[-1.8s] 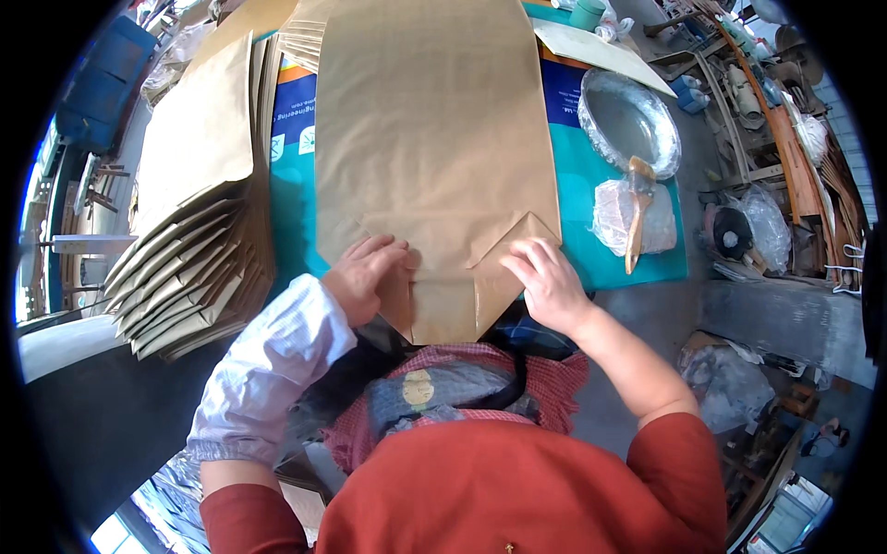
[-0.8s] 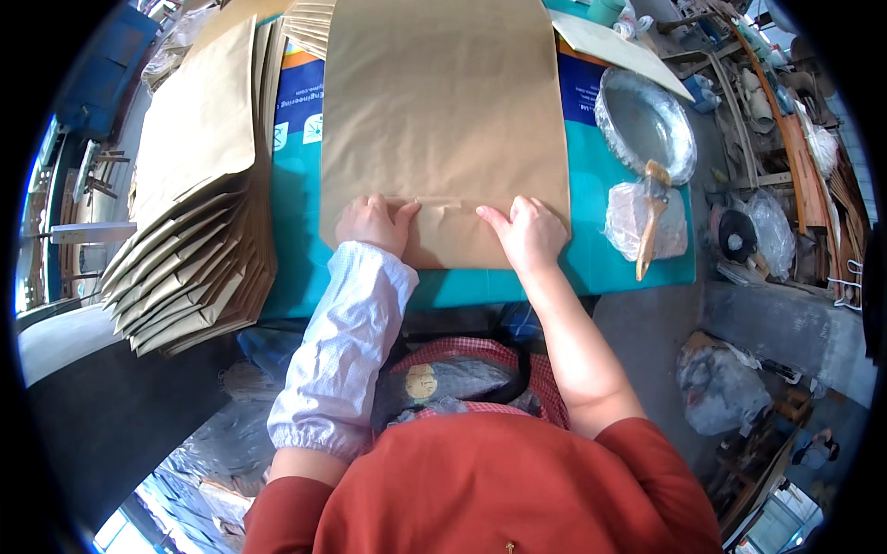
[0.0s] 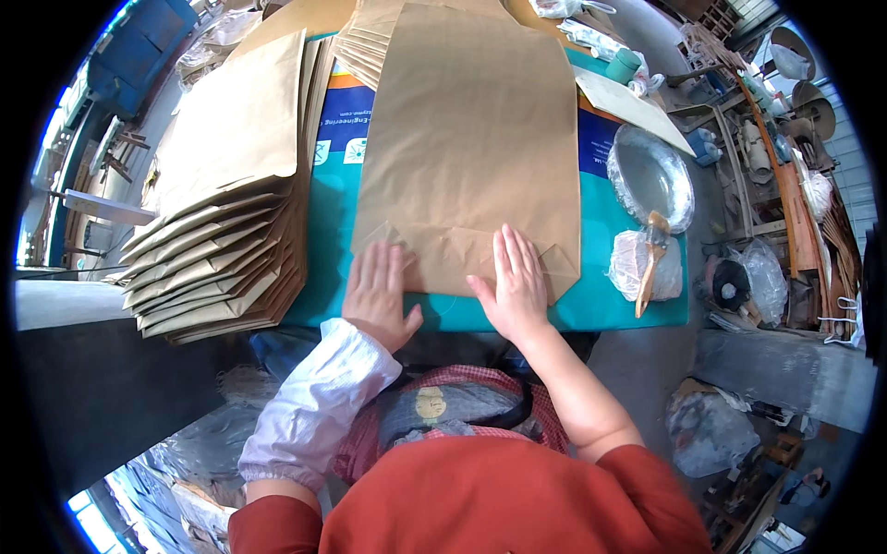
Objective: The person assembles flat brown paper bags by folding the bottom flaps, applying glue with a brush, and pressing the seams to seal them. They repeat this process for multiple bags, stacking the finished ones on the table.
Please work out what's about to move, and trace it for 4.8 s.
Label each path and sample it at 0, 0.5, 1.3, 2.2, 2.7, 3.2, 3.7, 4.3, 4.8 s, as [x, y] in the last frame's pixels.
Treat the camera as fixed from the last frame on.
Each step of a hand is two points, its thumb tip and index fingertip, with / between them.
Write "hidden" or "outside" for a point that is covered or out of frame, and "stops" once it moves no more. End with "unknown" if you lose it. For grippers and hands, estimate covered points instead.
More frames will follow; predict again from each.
brown paper bag: [473, 150] [484, 143] [192, 94] [176, 176] [185, 180] [193, 191] [205, 206] [199, 201] [213, 158]
stack of sealed brown paper bags: [226, 194] [226, 194] [226, 194] [226, 194] [225, 204] [228, 203] [238, 224] [233, 219] [238, 192]
left hand: [419, 309]/[404, 248] [438, 293]/[425, 234] [170, 169]/[176, 149] [205, 284]/[187, 253] [244, 291]/[206, 285] [190, 268]/[189, 250] [197, 281]/[197, 270] [213, 337]/[214, 318] [217, 276]/[221, 283]
right hand: [462, 284]/[491, 234] [483, 295]/[523, 245] [479, 316]/[477, 301] [213, 280]/[193, 231] [219, 260]/[214, 249] [209, 312]/[207, 273] [241, 311]/[233, 252] [246, 287]/[242, 236] [240, 232]/[243, 208]

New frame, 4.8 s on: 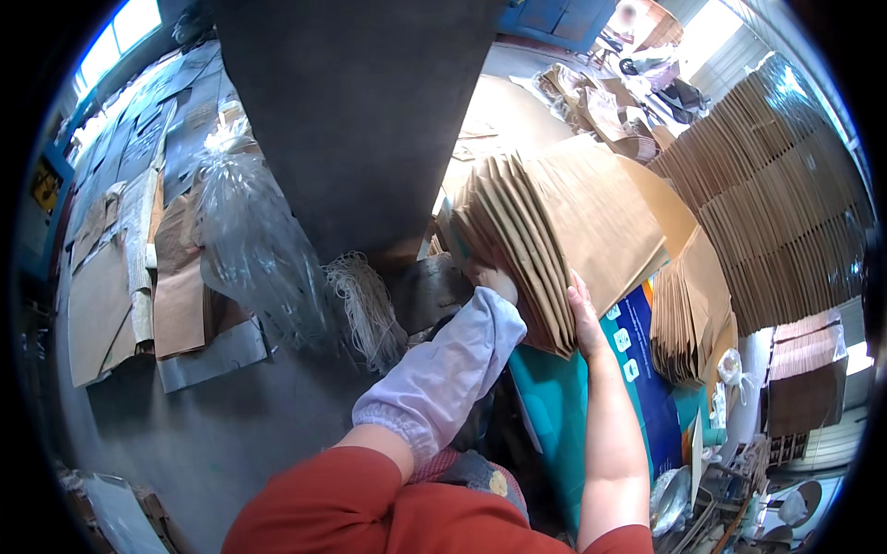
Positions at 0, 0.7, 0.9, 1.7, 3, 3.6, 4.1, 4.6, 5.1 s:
brown paper bag: [593, 222] [575, 230] [536, 258] [551, 244] stops
stack of sealed brown paper bags: [557, 242] [546, 254] [506, 282] [523, 255] stops
bunch of unglued brown paper bags: [696, 305] [696, 305] [696, 305] [696, 305] [691, 314] [664, 389] [619, 399] [611, 405] [613, 398]
brown paper bag: [707, 298] [707, 298] [707, 298] [707, 298] [699, 304] [666, 378] [621, 386] [612, 390] [614, 382]
left hand: [497, 250]/[476, 247] [474, 286]/[482, 292] [430, 318]/[450, 304] [475, 424]/[476, 421] unknown
right hand: [569, 286]/[568, 268] [549, 307]/[553, 284] [513, 352]/[534, 319] [552, 426]/[565, 413] [680, 374]/[686, 361] [609, 469]/[611, 460] [594, 477]/[610, 480] unknown

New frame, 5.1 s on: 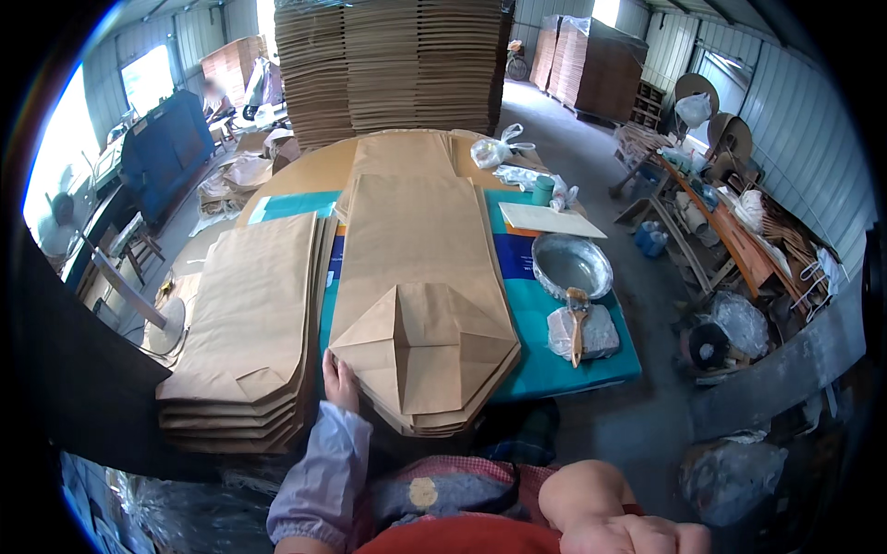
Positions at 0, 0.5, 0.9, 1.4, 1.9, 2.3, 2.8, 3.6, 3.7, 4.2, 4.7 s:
brown paper bag: [419, 291] [434, 295] [430, 297] [429, 294] [427, 289] [438, 286] [433, 278] [435, 271] [434, 269] [445, 271] [435, 272]
left hand: [349, 362]/[334, 346] [341, 351]/[336, 335] [347, 370]/[337, 354] [350, 366]/[341, 348] [348, 352]/[346, 338] [352, 349]/[353, 344] [400, 355]/[388, 335] [418, 389]/[390, 343] [408, 390]/[381, 342] [416, 326]/[399, 307] [394, 314]/[400, 311]
right hand: outside [466, 457]/[471, 455] [454, 470]/[460, 469] [451, 472]/[458, 470] [517, 413]/[513, 410] [521, 338]/[522, 329] [478, 346]/[489, 325] [461, 388]/[471, 336] [473, 387]/[487, 332] [491, 328]/[488, 318] [400, 340]/[406, 341]

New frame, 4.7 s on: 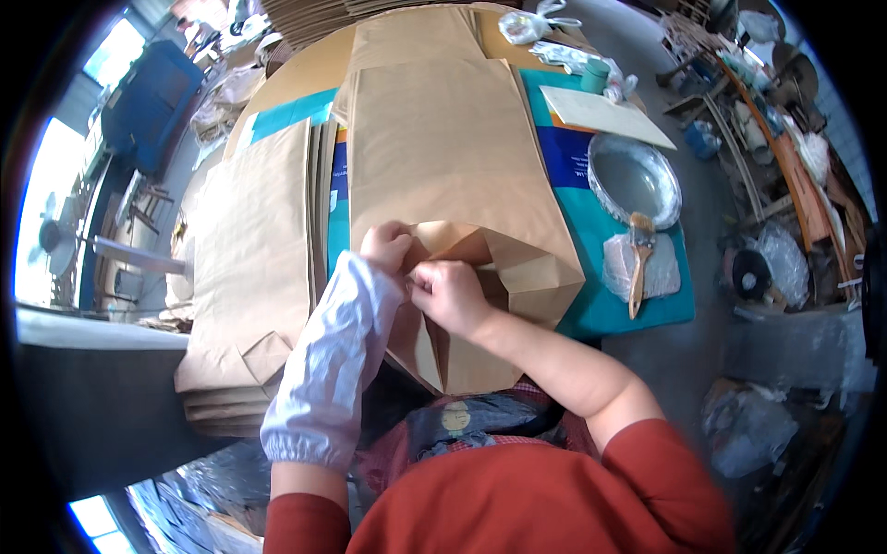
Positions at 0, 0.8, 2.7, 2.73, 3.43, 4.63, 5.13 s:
brown paper bag: [452, 205] [446, 218] [464, 197] [466, 196] [470, 190] [436, 214] [444, 211]
wooden-handled glue brush: [639, 262] [639, 262] [648, 278] [652, 274] [659, 213] [534, 263] [464, 290]
left hand: [407, 241]/[414, 235] [456, 288]/[453, 286] [429, 337]/[414, 303] [429, 340]/[413, 303] [438, 370]/[414, 272] [444, 345]/[423, 259] [429, 345]/[412, 316]
right hand: [415, 285]/[422, 285] [502, 325]/[508, 297] [654, 287]/[645, 272] [652, 285]/[646, 272] [650, 221]/[648, 213] [526, 258]/[529, 264] [464, 300]/[449, 288]

